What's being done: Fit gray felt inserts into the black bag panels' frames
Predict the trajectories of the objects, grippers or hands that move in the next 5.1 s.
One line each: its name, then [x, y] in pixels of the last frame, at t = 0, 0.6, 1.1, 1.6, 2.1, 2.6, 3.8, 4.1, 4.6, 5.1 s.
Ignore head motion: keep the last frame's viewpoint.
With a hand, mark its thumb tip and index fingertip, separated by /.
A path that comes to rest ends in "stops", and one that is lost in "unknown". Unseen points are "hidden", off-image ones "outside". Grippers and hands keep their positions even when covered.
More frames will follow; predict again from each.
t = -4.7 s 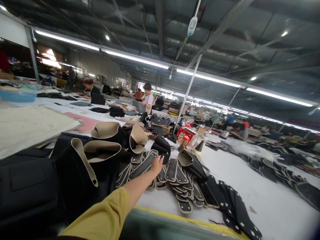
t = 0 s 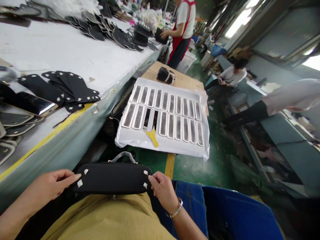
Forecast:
black bag panel with white tabs: [113, 179] [114, 179] [114, 179] [114, 179] [111, 176] [113, 177] [111, 176] [116, 178] [119, 177] [120, 182]
right hand: [150, 176]/[152, 184] [150, 176]/[152, 184] [148, 177]/[151, 185] [149, 177]/[153, 185] [150, 176]/[154, 185] [151, 180]/[155, 188] [151, 178]/[153, 187] [149, 179]/[154, 183] [134, 191]/[134, 165] [134, 190]/[133, 170]

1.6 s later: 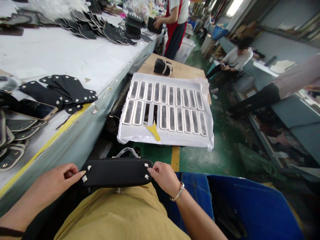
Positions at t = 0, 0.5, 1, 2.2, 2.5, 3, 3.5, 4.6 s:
black bag panel with white tabs: [117, 172] [113, 169] [115, 169] [113, 169] [118, 171] [121, 170] [121, 174] [108, 171]
left hand: [85, 172]/[77, 176] [141, 182]/[145, 168] [141, 179]/[146, 169] [142, 180]/[148, 168] [129, 182]/[134, 163] [118, 180]/[126, 161] [114, 182]/[124, 157] [82, 188]/[88, 151]
right hand: [150, 168]/[154, 175] [151, 167]/[155, 175] [152, 171]/[156, 178] [151, 169]/[155, 178] [150, 170]/[156, 173] [136, 182]/[134, 158] [135, 181]/[133, 163] [108, 182]/[108, 160]

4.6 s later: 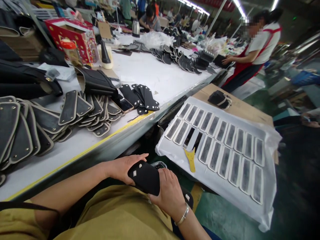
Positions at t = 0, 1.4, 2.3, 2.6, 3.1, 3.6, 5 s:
black bag panel with white tabs: [156, 183] [149, 179] [157, 184] [157, 186] [158, 189] [166, 192] hidden
left hand: [133, 184]/[149, 155] [129, 183]/[138, 151] [138, 166]/[139, 153] [137, 167]/[140, 155] [133, 170]/[139, 154] [152, 174]/[151, 158] [151, 172]/[153, 172]
right hand: [151, 193]/[157, 171] [142, 184]/[145, 166] [142, 191]/[141, 170] [144, 196]/[144, 173] [167, 212]/[164, 188] [187, 204]/[188, 192] unknown

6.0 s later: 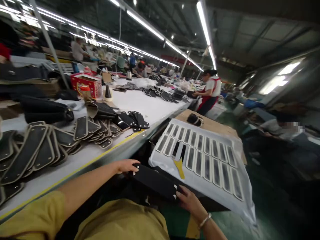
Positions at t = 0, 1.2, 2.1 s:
black bag panel with white tabs: [155, 181] [154, 186] [158, 187]
left hand: [143, 174]/[144, 166] [146, 194]/[153, 177] [140, 200]/[148, 184]

